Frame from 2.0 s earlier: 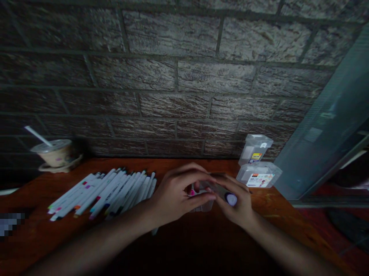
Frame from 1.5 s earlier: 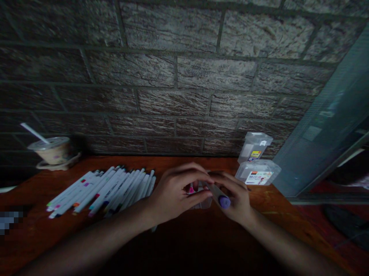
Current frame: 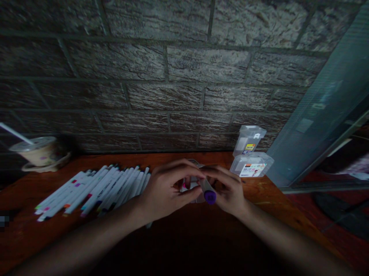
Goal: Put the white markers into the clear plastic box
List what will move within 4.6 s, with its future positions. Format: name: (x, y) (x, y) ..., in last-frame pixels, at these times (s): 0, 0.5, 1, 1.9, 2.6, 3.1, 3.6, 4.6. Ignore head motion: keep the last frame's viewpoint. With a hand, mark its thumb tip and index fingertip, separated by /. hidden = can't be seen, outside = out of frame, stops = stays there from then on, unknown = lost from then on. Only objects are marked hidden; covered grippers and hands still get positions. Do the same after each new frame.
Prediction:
white marker with purple ends: (206, 189) (207, 189) (207, 190) (205, 187) (206, 167) (175, 158) (188, 159) (180, 171)
left hand: (201, 187)/(205, 180) (202, 188)/(205, 180) (202, 187)/(206, 182) (202, 188)/(206, 180) (186, 178)/(190, 171) (178, 173)/(181, 172) (193, 188)/(199, 181) (184, 162)/(180, 164)
right hand: (202, 184)/(199, 175) (202, 184)/(199, 175) (202, 184)/(199, 175) (202, 184)/(199, 174) (209, 167)/(212, 169) (162, 171)/(168, 166) (177, 144)/(189, 148) (179, 173)/(166, 166)

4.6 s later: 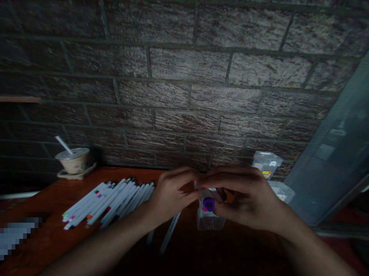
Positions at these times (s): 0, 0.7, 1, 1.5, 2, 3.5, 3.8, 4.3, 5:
white marker with purple ends: (206, 197) (209, 202) (209, 204) (211, 207) (213, 216) (230, 176) (229, 185) (229, 192) (228, 192)
left hand: (207, 187)/(202, 189) (211, 190)/(205, 193) (210, 189)/(203, 193) (209, 191)/(205, 194) (212, 194)/(207, 195) (208, 188)/(210, 183) (210, 193)/(213, 188) (204, 188)/(203, 187) (203, 185)/(203, 185)
right hand: (207, 200)/(197, 192) (207, 202)/(199, 198) (208, 203)/(200, 197) (211, 207)/(203, 198) (213, 215)/(204, 201) (255, 162)/(258, 163) (256, 176)/(256, 180) (254, 203)/(255, 193) (252, 203)/(254, 197)

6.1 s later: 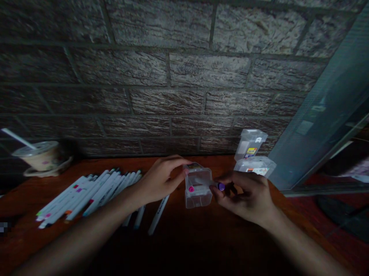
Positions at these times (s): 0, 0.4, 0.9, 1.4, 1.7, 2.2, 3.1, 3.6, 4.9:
white marker with purple ends: (218, 186) (199, 194) (197, 191) stops
white marker with turquoise ends: (141, 213) (141, 213) (141, 213) (141, 213) (141, 213) (141, 213) (141, 213) (141, 213) (193, 180)
left hand: (188, 169)/(196, 165) (189, 171)/(196, 167) (190, 174)/(199, 171) (189, 174)/(200, 172) (190, 173)/(200, 171) (189, 174)/(199, 171) (178, 160)/(182, 158) (148, 191)/(143, 194) (172, 180)/(177, 175)
right hand: (214, 187)/(218, 189) (197, 198)/(197, 192) (197, 194)/(195, 189) (202, 195)/(195, 187) (201, 196)/(193, 183) (200, 196)/(192, 182) (209, 197)/(205, 202) (199, 210)/(205, 222) (214, 175)/(210, 174)

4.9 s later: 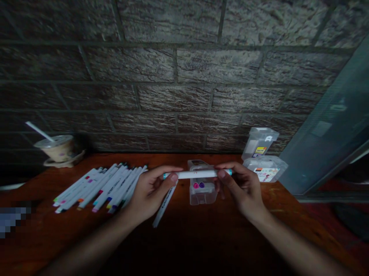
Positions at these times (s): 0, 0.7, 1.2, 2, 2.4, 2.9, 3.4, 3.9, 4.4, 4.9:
white marker with turquoise ends: (198, 174) (194, 175) (194, 173) (192, 177) (191, 179) (194, 180) (194, 179) (193, 180) (195, 183) (194, 180)
left hand: (177, 175)/(182, 171) (174, 178)/(179, 170) (172, 177)/(177, 168) (175, 179)/(177, 175) (173, 175)/(175, 177) (178, 179)/(179, 176) (180, 180)/(180, 178) (175, 179)/(180, 177) (178, 180)/(180, 185) (179, 180)/(180, 177)
right hand: (219, 171)/(216, 171) (216, 175)/(214, 171) (214, 178)/(212, 170) (211, 181)/(213, 174) (213, 177)/(212, 176) (207, 181)/(212, 177) (208, 182)/(208, 176) (212, 183)/(208, 178) (211, 181)/(212, 188) (208, 185)/(208, 178)

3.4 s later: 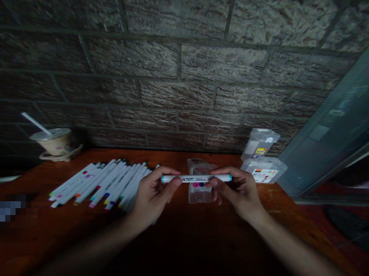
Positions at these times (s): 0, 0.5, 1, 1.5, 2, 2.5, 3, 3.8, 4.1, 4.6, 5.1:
left hand: (180, 179)/(180, 176) (176, 177)/(180, 175) (178, 179)/(180, 184) (180, 179)/(181, 175) (179, 176)/(177, 180) (185, 182)/(183, 178) (183, 181)/(180, 178) (180, 176)/(178, 183) (184, 178)/(178, 187) (182, 176)/(181, 176) (172, 170)/(178, 168)
right hand: (209, 182)/(209, 176) (213, 182)/(209, 177) (213, 181)/(213, 188) (209, 184)/(209, 178) (215, 181)/(209, 179) (215, 171)/(211, 172) (212, 184)/(211, 177) (213, 179)/(214, 185) (213, 176)/(214, 184) (210, 182)/(209, 178) (219, 171)/(216, 173)

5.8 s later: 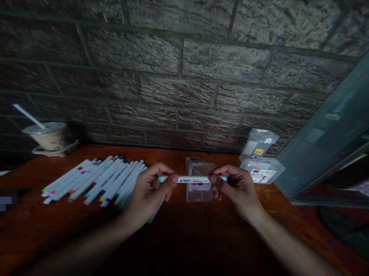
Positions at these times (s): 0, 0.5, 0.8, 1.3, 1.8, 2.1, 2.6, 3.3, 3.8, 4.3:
white marker with turquoise ends: (193, 179) (195, 175) (194, 176) (195, 171) (195, 170) (194, 169) (196, 172) (195, 177) (194, 173) (193, 172)
left hand: (179, 174)/(174, 180) (182, 176)/(180, 172) (177, 173)/(177, 172) (170, 167)/(175, 164) (162, 165)/(174, 160) (160, 166)/(174, 161) (171, 168)/(177, 164) (182, 179)/(179, 175) (175, 171)/(178, 168) (167, 168)/(176, 165)
right hand: (209, 177)/(211, 179) (211, 177)/(211, 173) (211, 178)/(211, 174) (221, 169)/(215, 167) (225, 166)/(216, 162) (226, 165)/(216, 162) (218, 172)/(213, 168) (208, 181)/(212, 175) (216, 172)/(212, 170) (222, 168)/(211, 165)

